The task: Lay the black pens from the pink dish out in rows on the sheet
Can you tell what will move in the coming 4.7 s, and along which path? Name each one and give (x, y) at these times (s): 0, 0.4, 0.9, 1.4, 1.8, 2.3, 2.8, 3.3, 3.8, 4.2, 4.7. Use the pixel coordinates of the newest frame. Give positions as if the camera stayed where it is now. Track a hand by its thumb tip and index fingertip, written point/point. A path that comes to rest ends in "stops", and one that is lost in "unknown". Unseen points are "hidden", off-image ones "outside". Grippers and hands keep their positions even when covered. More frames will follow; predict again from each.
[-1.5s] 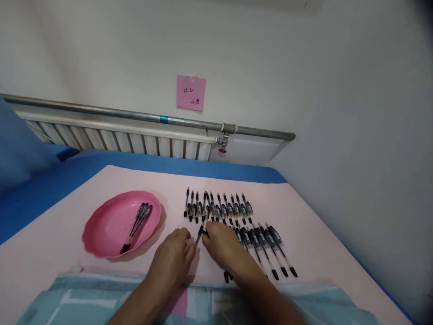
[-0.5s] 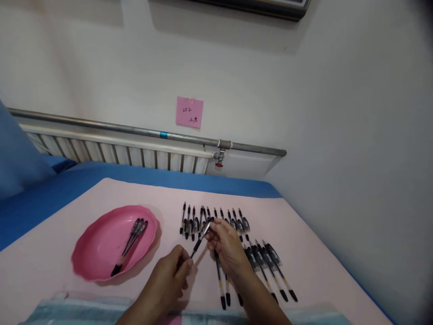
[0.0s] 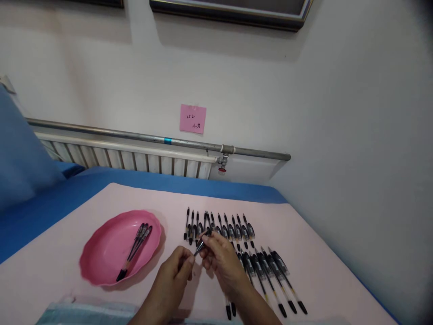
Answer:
black gel pen: (198, 251) (193, 254) (161, 226) (142, 238) (143, 235) (140, 237) (134, 252) stops
black gel pen: (227, 302) (227, 302) (227, 302) (227, 302) (227, 302) (227, 302) (227, 302) (220, 286) (207, 283) (195, 283) (200, 275)
left hand: (194, 255)/(192, 267) (193, 252)/(190, 265) (158, 233)/(159, 241) (141, 238)/(138, 248) (138, 239)/(137, 246) (133, 242)/(132, 247) (185, 260)/(183, 269) (195, 273)/(193, 283) (203, 271)/(199, 276) (203, 259)/(197, 269) (205, 265)/(198, 280)
right hand: (203, 234)/(204, 240) (197, 236)/(200, 247) (200, 233)/(198, 237) (202, 240)/(200, 239) (203, 240)/(201, 240) (205, 239)/(202, 240) (231, 254)/(227, 258) (215, 263)/(211, 255) (205, 258)/(200, 247) (205, 245)/(206, 237) (222, 227)/(225, 224)

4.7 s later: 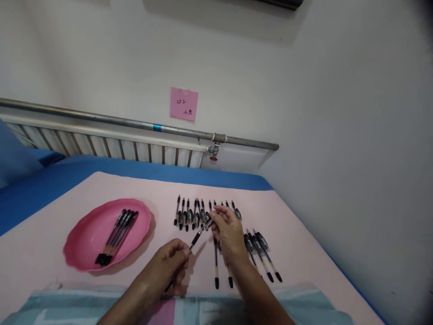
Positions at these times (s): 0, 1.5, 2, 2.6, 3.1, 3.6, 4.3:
black gel pen: (186, 254) (158, 220) (128, 219) (133, 224) (122, 240) stops
black gel pen: (216, 260) (216, 260) (216, 260) (216, 260) (216, 260) (214, 266) (195, 264)
left hand: (193, 246)/(186, 259) (161, 222)/(158, 231) (131, 219)/(130, 226) (129, 228)/(126, 235) (158, 231)/(154, 236) (188, 259)/(186, 266) (200, 248)/(198, 256)
right hand: (210, 211)/(213, 208) (191, 221)/(192, 219) (200, 220)/(200, 218) (227, 221)/(223, 222) (214, 239)/(212, 235) (213, 243)/(210, 231) (194, 239)/(193, 228)

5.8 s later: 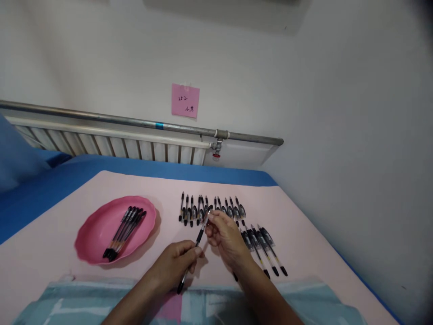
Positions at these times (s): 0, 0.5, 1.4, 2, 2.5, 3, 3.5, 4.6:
black gel pen: (191, 257) (190, 240) (166, 217) (131, 231) (133, 231) (136, 222) (134, 225) (135, 233)
black gel pen: (235, 276) (235, 276) (235, 276) (235, 276) (235, 276) (235, 276) (235, 276) (235, 245)
left hand: (203, 245)/(202, 261) (197, 236)/(194, 247) (169, 219)/(168, 229) (130, 222)/(126, 222) (125, 223)/(117, 215) (124, 223)/(117, 221) (122, 223)/(120, 226) (223, 248)/(222, 251)
right hand: (208, 213)/(210, 214) (197, 227)/(203, 229) (193, 222)/(194, 219) (190, 231)/(190, 230) (188, 233)/(189, 234) (189, 234)/(189, 235) (240, 212)/(238, 213) (235, 249)/(227, 239)

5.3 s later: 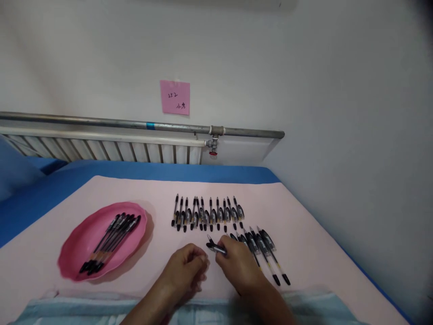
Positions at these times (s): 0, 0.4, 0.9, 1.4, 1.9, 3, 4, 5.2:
black gel pen: (219, 253) (205, 270) (203, 262) (206, 262) (205, 257) (125, 227) (132, 227) (120, 245)
black gel pen: (241, 262) (241, 262) (241, 262) (241, 262) (241, 262) (241, 262) (241, 262) (232, 256)
left hand: (211, 254)/(207, 258) (207, 244)/(207, 248) (210, 249)/(215, 254) (215, 259)/(214, 269) (210, 255)/(207, 269) (120, 228)/(123, 232) (135, 222)/(132, 225) (192, 255)/(194, 251)
right hand: (222, 254)/(217, 254) (207, 258)/(212, 268) (229, 227)/(228, 229) (216, 236)/(215, 240) (211, 238)/(214, 250) (200, 246)/(199, 247) (246, 244)/(241, 250) (229, 252)/(223, 252)

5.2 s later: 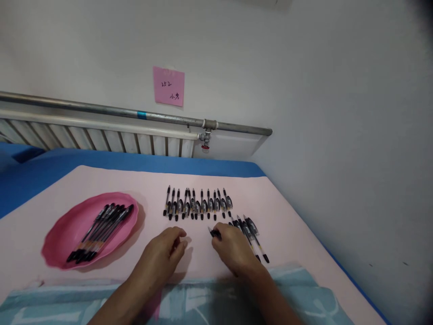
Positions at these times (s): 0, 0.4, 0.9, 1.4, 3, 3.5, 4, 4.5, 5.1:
black gel pen: (221, 241) (192, 252) (200, 248) (197, 243) (112, 231) stops
black gel pen: (246, 244) (246, 244) (246, 244) (246, 244) (233, 248) (230, 248) (225, 249) (193, 252) (203, 255)
left hand: (184, 239)/(186, 236) (202, 240)/(201, 248) (203, 248)/(205, 257) (198, 242)/(200, 253) (148, 216)/(146, 215) (185, 243)/(189, 243) (196, 247)/(197, 252) (202, 242)/(207, 251) (209, 255)/(208, 273)
right hand: (218, 237)/(213, 237) (202, 225)/(200, 222) (229, 208)/(222, 208) (206, 218)/(204, 228) (233, 232)/(230, 231) (229, 237)/(226, 236) (221, 233)/(217, 235) (216, 218)/(217, 216) (227, 213)/(228, 212)

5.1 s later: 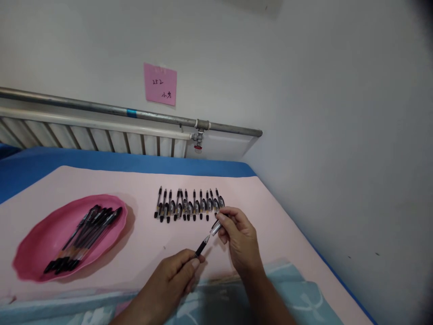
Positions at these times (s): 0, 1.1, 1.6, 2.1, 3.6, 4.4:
black gel pen: (195, 256) (180, 248) (87, 218) (99, 225) (89, 236) (89, 236)
black gel pen: (233, 242) (233, 242) (233, 242) (234, 241) (181, 247) (188, 251)
left hand: (201, 257)/(200, 275) (189, 248)/(190, 259) (92, 218)/(94, 222) (122, 218)/(120, 219) (186, 243)/(189, 246) (189, 247)/(191, 251)
right hand: (219, 213)/(220, 212) (190, 227)/(192, 226) (196, 230)/(193, 230) (234, 228)/(229, 228) (209, 217)/(210, 214) (201, 222)/(203, 220)

